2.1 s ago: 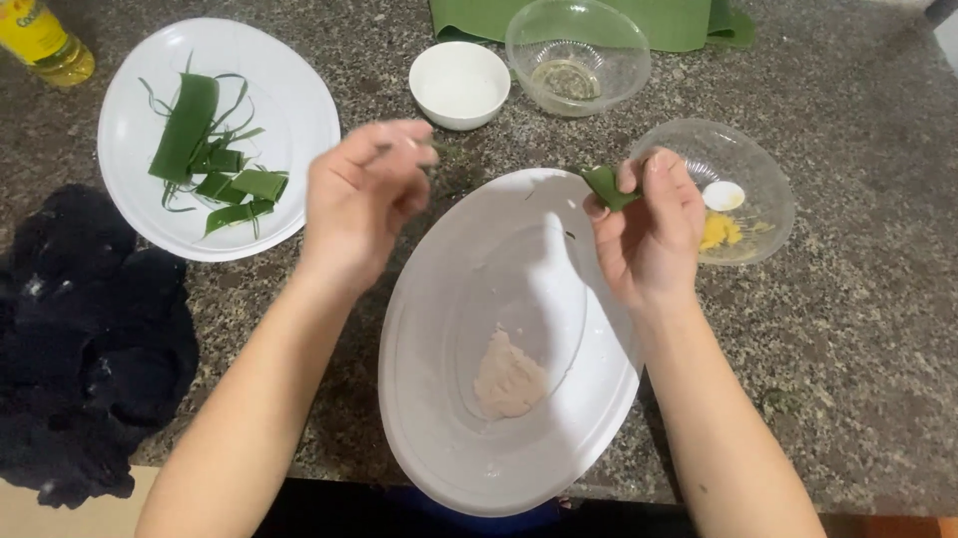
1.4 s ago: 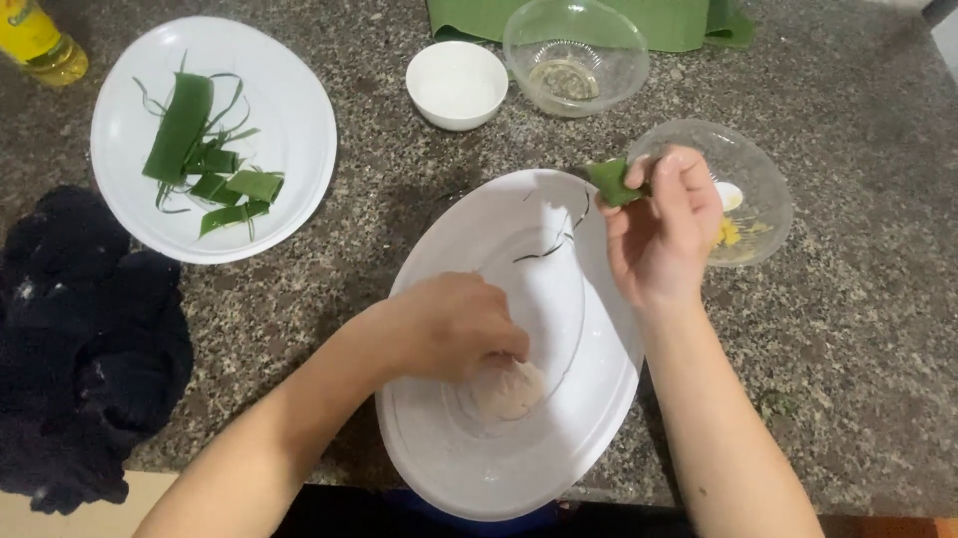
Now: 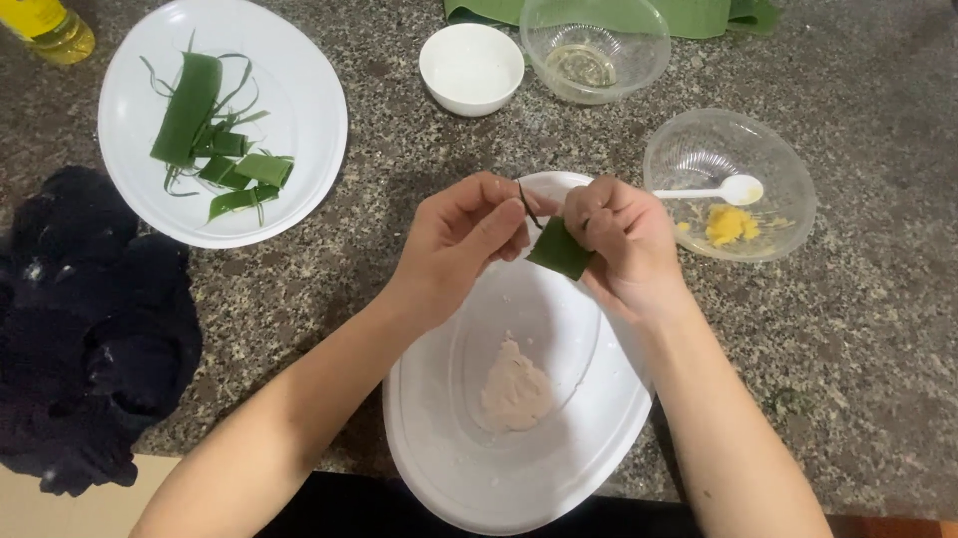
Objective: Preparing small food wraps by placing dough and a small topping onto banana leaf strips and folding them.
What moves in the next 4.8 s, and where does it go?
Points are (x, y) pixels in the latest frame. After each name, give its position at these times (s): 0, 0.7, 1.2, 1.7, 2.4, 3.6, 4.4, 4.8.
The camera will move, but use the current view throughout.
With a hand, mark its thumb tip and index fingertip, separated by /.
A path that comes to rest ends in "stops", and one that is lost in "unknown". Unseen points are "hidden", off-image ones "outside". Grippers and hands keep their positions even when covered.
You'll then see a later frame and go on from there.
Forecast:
folded banana leaf parcel: (561, 250) (557, 266) (543, 271) (561, 260) (532, 217) (512, 214) (523, 225) (514, 228)
thin banana leaf tying strip: (528, 208) (559, 224) (554, 226) (549, 227) (567, 245) (543, 258) (555, 224) (502, 197)
left hand: (520, 202)/(531, 210) (553, 261)/(528, 231) (548, 248)/(529, 237) (549, 263)/(522, 218) (511, 206)/(489, 177) (499, 192)/(473, 171) (510, 204)/(484, 177) (515, 208)/(480, 169)
right hand: (580, 209)/(593, 229) (548, 258)/(574, 225) (542, 266)/(558, 221) (610, 258)/(592, 225) (624, 205)/(606, 181) (514, 235)/(521, 242) (537, 228)/(553, 213) (536, 231)/(548, 213)

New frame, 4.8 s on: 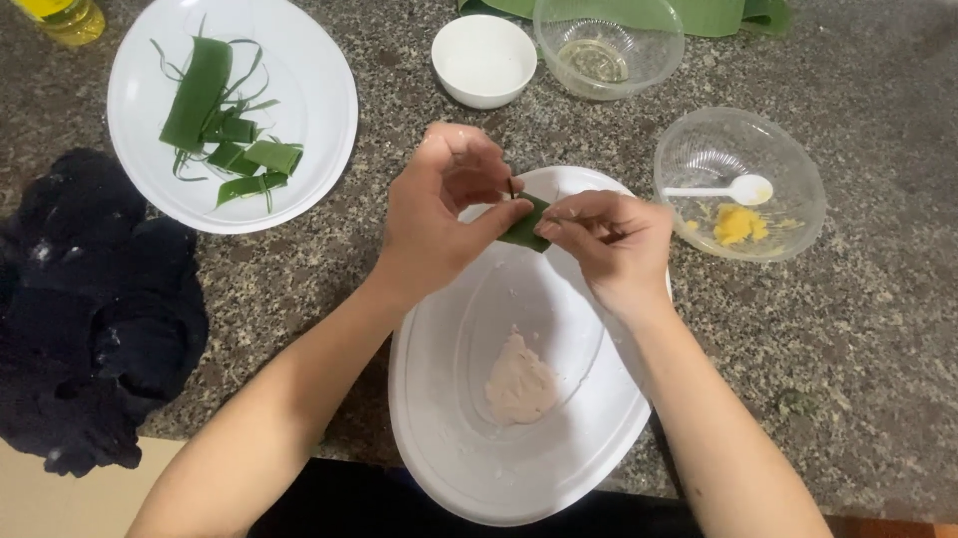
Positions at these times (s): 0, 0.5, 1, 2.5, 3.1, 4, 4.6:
folded banana leaf parcel: (525, 221) (533, 212) (517, 241) (549, 237) (519, 239) (525, 236) (531, 234)
thin banana leaf tying strip: (513, 190) (508, 191) hidden (600, 219) (599, 249) (590, 242) (596, 238)
left hand: (527, 200)/(494, 160) (502, 170)/(467, 152) (520, 194)/(495, 175) (547, 228)/(540, 233) (526, 197)/(516, 203) (529, 224)/(533, 209) (526, 221)/(527, 216)
right hand: (546, 225)/(559, 207) (552, 199)/(556, 192) (528, 230)/(533, 226) (555, 206)/(560, 205) (531, 231)/(538, 224) (540, 224)/(552, 213) (543, 225)/(556, 214)

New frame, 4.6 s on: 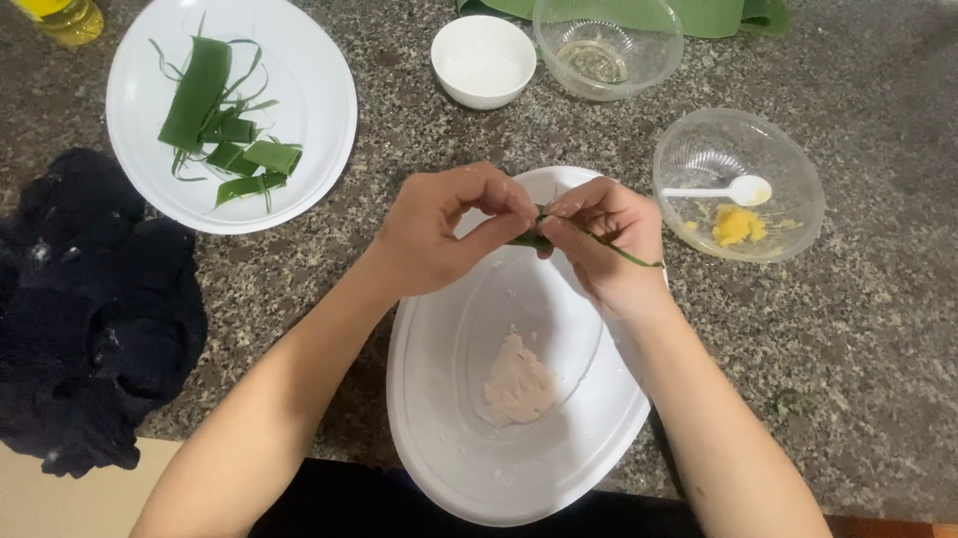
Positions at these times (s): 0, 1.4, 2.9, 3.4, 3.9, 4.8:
folded banana leaf parcel: (530, 233) (529, 225) (526, 255) (526, 252) (535, 252) (534, 239)
thin banana leaf tying strip: (594, 238) (627, 234) (467, 270) (447, 233) (453, 228) (465, 223)
left hand: (525, 220)/(525, 216) (525, 201)/(523, 190) (524, 229)/(503, 223) (537, 225)/(535, 214) (530, 223)/(534, 214) (532, 224)/(521, 209)
right hand: (542, 225)/(554, 214) (563, 222)/(580, 220) (540, 240)/(552, 221) (545, 243)/(559, 226) (549, 241)/(550, 235) (544, 233)/(564, 209)

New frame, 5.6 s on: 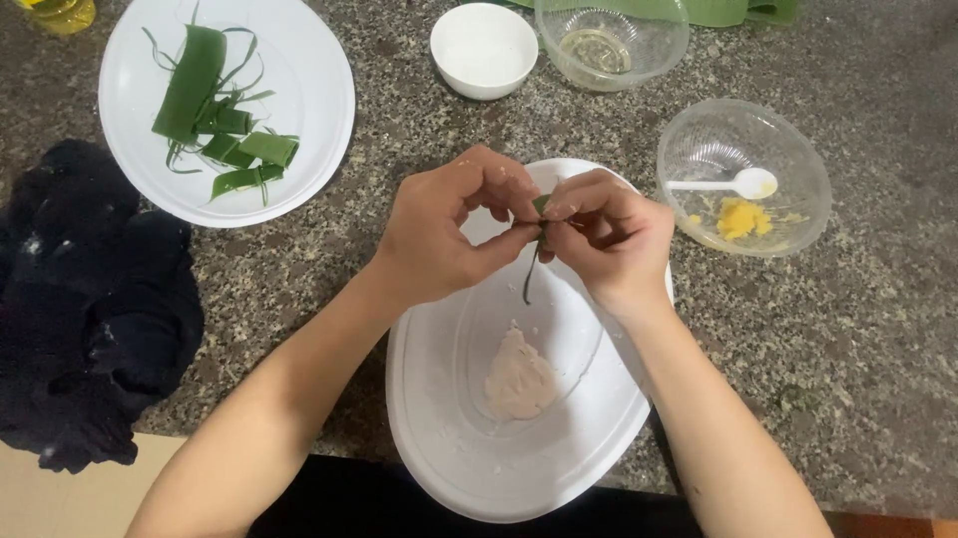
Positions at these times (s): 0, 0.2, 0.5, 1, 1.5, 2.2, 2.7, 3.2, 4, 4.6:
folded banana leaf parcel: (540, 218) (543, 215) (535, 228) (535, 234) (540, 227) (540, 221) (539, 218) (538, 222) (515, 189) (515, 192)
thin banana leaf tying strip: (533, 260) (539, 266) (529, 261) (524, 265) (514, 280) (506, 279) (482, 275) (483, 271) (564, 237) (580, 201)
left hand: (540, 222)/(524, 206) (539, 224)/(522, 201) (538, 214)/(518, 197) (535, 224)/(521, 209) (528, 219)/(507, 202) (525, 214)/(503, 193) (523, 212)/(494, 188) (528, 212)/(490, 187) (494, 178)/(450, 162) (492, 187)/(451, 168)
right hand: (546, 225)/(553, 218) (549, 223)/(554, 218) (547, 228)/(553, 229) (537, 239)/(549, 237) (543, 241)/(556, 225) (523, 244)/(529, 239) (522, 236)/(525, 237) (519, 242)/(520, 251) (572, 236)/(571, 243) (614, 204)/(610, 204)

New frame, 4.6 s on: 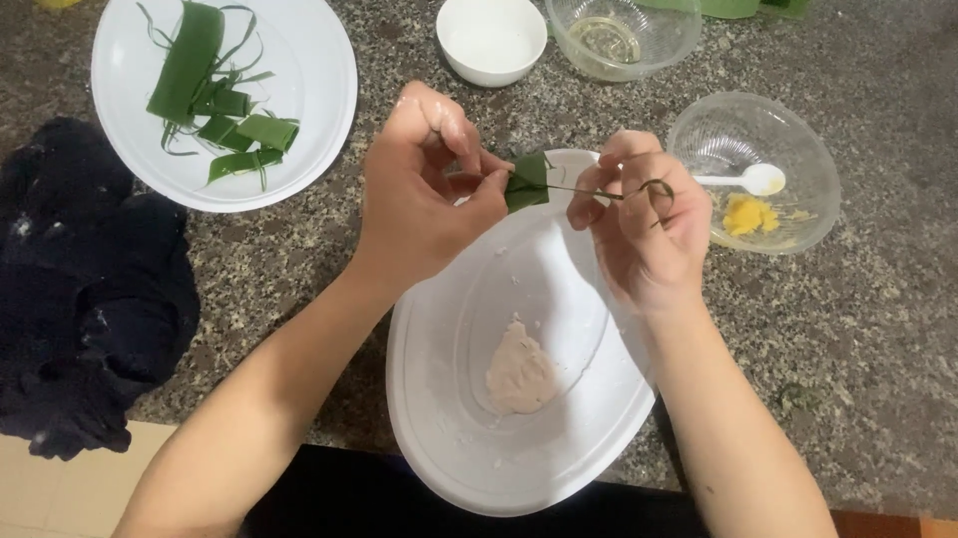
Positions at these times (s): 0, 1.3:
folded banana leaf parcel: (525, 181) (545, 203)
thin banana leaf tying strip: (591, 191) (613, 171)
left hand: (501, 175)/(460, 154) (517, 209)/(498, 199)
right hand: (626, 196)/(621, 195) (655, 144)/(644, 148)

